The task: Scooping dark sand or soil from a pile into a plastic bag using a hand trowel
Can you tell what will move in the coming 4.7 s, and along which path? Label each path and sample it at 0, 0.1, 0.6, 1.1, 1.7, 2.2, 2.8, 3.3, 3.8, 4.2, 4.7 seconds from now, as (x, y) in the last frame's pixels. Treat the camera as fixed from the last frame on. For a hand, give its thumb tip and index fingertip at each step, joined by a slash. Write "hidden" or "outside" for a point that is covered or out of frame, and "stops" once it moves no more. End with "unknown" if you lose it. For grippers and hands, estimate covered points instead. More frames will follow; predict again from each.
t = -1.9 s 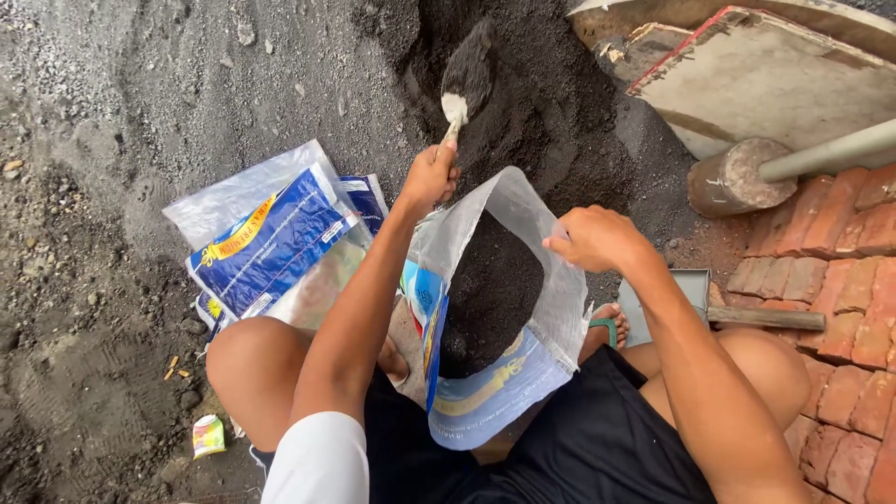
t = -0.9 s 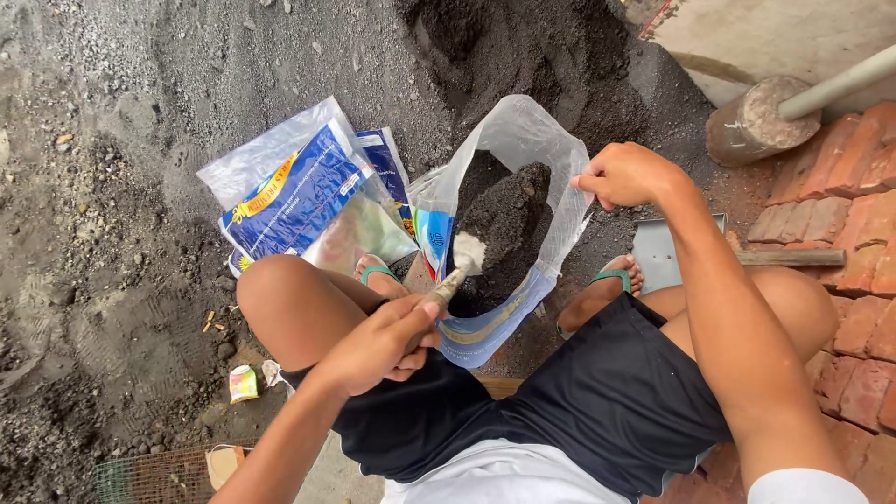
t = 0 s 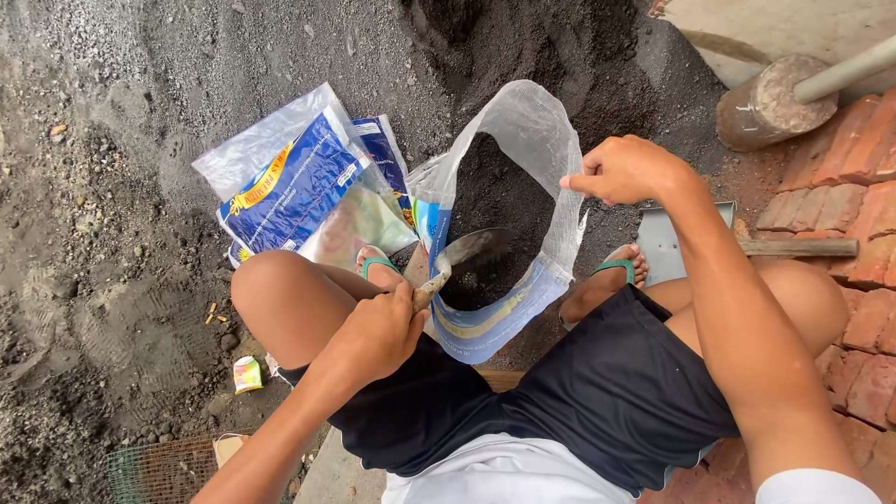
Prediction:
metal hand trowel: (452, 256) (453, 248) (467, 7) (438, 72) (458, 62) (477, 22) (430, 138) (466, 238) (457, 244) (443, 36) (443, 86)
left hand: (423, 315)/(404, 310) (421, 308)/(404, 298) (443, 89)/(453, 102) (450, 98)/(442, 113) (472, 88)/(475, 98) (479, 53)/(481, 68) (409, 185)/(419, 203) (446, 292)/(446, 304) (424, 299)/(418, 306) (425, 103)/(447, 108) (453, 106)/(455, 126)
right hand: (570, 185)/(594, 201) (568, 197)/(594, 208) (547, 133)/(553, 77) (522, 122)/(512, 98) (522, 140)/(508, 121) (560, 151)/(576, 138) (576, 199)/(596, 223) (587, 189)/(598, 212) (587, 191)/(596, 211) (569, 156)/(573, 128) (521, 100)/(511, 106)

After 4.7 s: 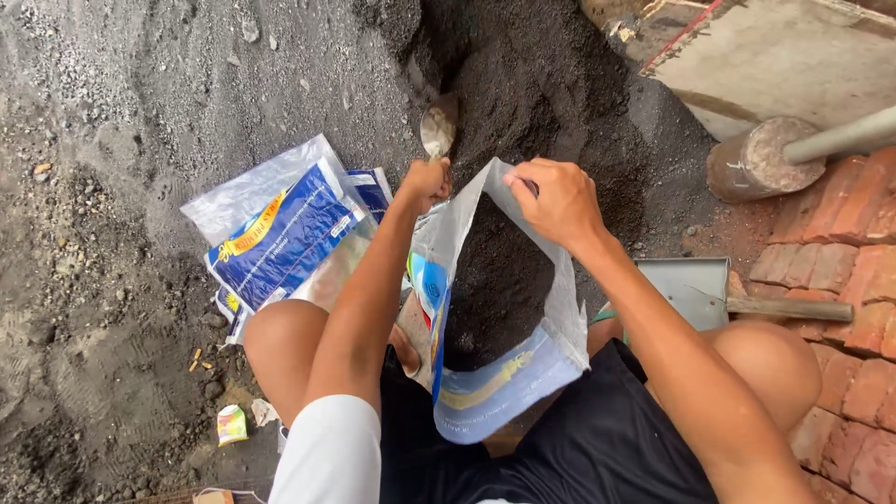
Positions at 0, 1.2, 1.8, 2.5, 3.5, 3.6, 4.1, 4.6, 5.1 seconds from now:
metal hand trowel: (437, 139) (479, 95) (439, 239) (446, 331) (432, 307) (432, 306) (432, 192) (435, 148) (454, 126)
left hand: (446, 158)/(449, 177) (481, 146)/(475, 143) (421, 319)/(411, 315) (430, 415)/(419, 416) (414, 383)/(406, 379) (414, 375)/(401, 378) (389, 276)/(408, 259) (440, 172)/(430, 181) (463, 151)/(463, 158)
right hand: (516, 174)/(506, 178) (574, 255)/(592, 274) (586, 231)/(598, 247) (530, 217)/(535, 152) (557, 227)/(574, 252) (582, 212)/(580, 237) (571, 237)/(580, 254) (513, 249)/(518, 244) (534, 240)/(545, 257)

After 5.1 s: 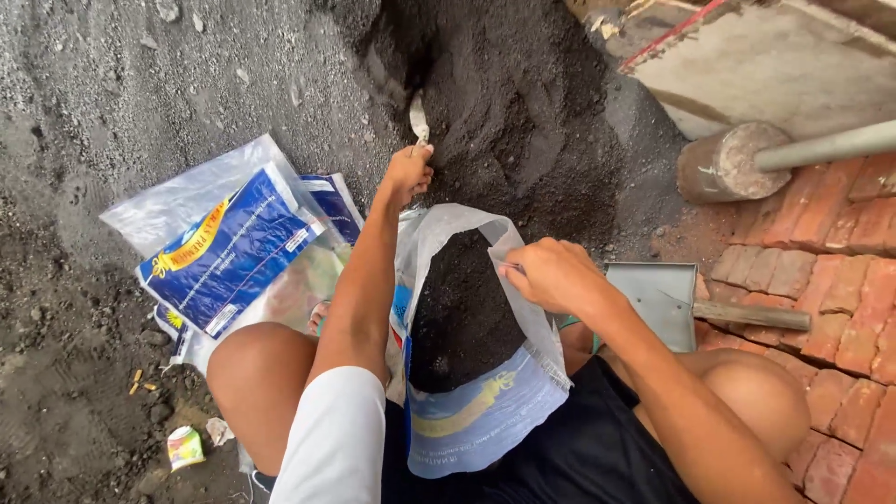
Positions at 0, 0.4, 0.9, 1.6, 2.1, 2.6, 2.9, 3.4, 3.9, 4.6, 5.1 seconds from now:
metal hand trowel: (419, 120) (429, 110) (418, 190) (426, 361) (365, 254) (387, 135) (395, 142) (421, 118) (426, 99) (403, 242) (416, 302)
open blue and clear plastic sack: (476, 339) (477, 342) (481, 342) (479, 350) (488, 375) (470, 362) (469, 358) (474, 336) (477, 346) (475, 338) (483, 355)
left hand: (429, 148)/(429, 155) (434, 141)/(441, 148) (386, 240)/(399, 247) (390, 431)/(382, 394) (304, 348)/(327, 336) (395, 170)/(395, 188) (397, 171)/(401, 190) (433, 151)/(434, 167) (428, 132)/(435, 147) (366, 298)/(370, 315) (394, 367)/(397, 371)
right hand: (513, 268)/(524, 285) (521, 291)/(547, 302) (549, 261)/(569, 282) (546, 259)/(550, 279) (535, 238)/(536, 185) (422, 199)/(423, 209) (472, 238)/(470, 200) (489, 270)/(490, 233) (507, 283)/(514, 255) (537, 265)/(560, 289) (568, 264)/(583, 294)

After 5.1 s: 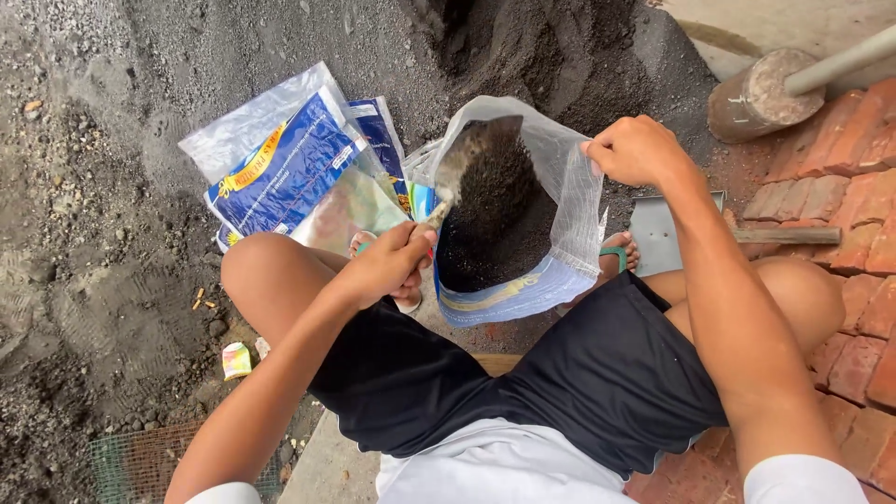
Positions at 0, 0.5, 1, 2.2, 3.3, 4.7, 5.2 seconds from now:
metal hand trowel: (451, 179) (451, 202) (438, 1) (464, 48) (445, 227) (436, 72) (456, 80)
open blue and clear plastic sack: (508, 214) (511, 212) (498, 211) (511, 204) (500, 215) (500, 194) (511, 193)
left hand: (429, 235)/(432, 247) (412, 254)/(396, 263) (434, 51)/(429, 74) (461, 73)/(465, 95) (407, 280)/(413, 299) (432, 97)/(434, 119) (459, 120)/(443, 127)
right hand: (591, 153)/(605, 180) (546, 128)/(547, 127) (506, 122)/(503, 112) (536, 162)/(538, 126) (561, 128)/(566, 147) (546, 85)/(539, 91) (546, 121)/(549, 132)

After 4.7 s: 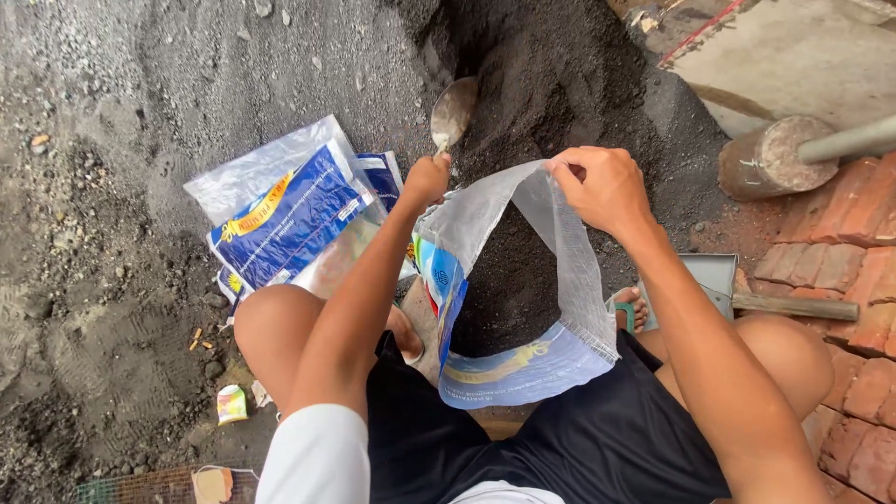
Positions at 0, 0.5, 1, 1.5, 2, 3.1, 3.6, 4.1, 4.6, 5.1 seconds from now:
metal hand trowel: (447, 129) (465, 131) (490, 83) (471, 138) (447, 288) (498, 87) (457, 124) (475, 133) (480, 112) (457, 117)
left hand: (442, 153)/(443, 172) (467, 170)/(451, 176) (488, 130)/(473, 142) (441, 199)/(428, 215) (388, 348)/(375, 368) (468, 163)/(459, 178) (462, 152)/(458, 166) (484, 169)/(479, 178) (479, 159)/(478, 160) (441, 173)/(442, 174)
right hand: (560, 166)/(553, 170) (560, 201)/(562, 210) (561, 229)/(580, 237) (578, 261)/(590, 277) (589, 248)/(605, 266) (559, 213)/(558, 174) (523, 176)/(516, 172) (540, 193)/(524, 182) (553, 213)/(550, 178) (606, 216)/(617, 240)

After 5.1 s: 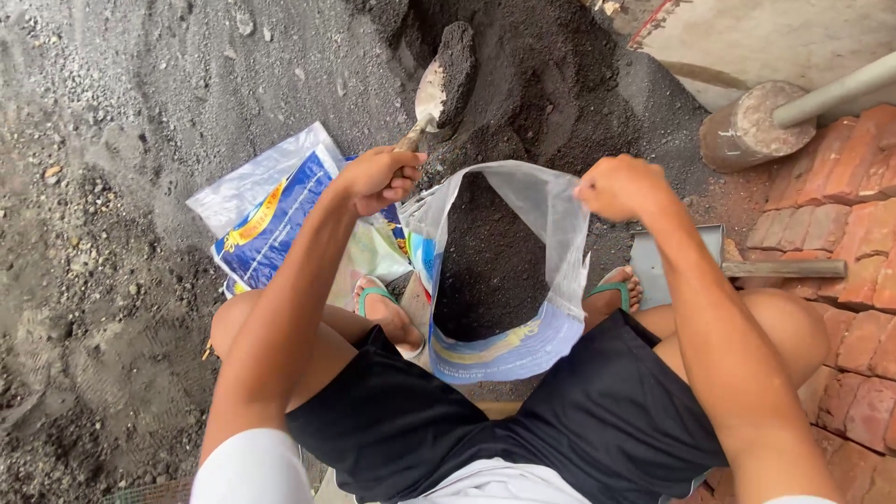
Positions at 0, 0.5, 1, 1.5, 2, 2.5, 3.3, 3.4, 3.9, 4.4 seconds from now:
metal hand trowel: (431, 104) (423, 223) (450, 261) (474, 298) (421, 187) (430, 143) (441, 137) (444, 134) (455, 128) (467, 85)
left hand: (421, 159)/(423, 160) (388, 306)/(383, 314) (455, 293)/(460, 298) (443, 346)/(435, 334) (358, 258)/(378, 236) (432, 166)/(430, 177) (441, 164)/(440, 181) (455, 160)/(448, 174) (464, 149)/(462, 159) (465, 119)/(467, 127)
right hand: (583, 186)/(595, 208) (561, 195)/(573, 210) (554, 196)/(568, 209) (542, 199)/(562, 212) (542, 178)/(545, 155) (459, 164)/(463, 175) (501, 189)/(497, 166) (504, 189)/(502, 166) (525, 200)/(526, 174) (549, 236)/(564, 247)

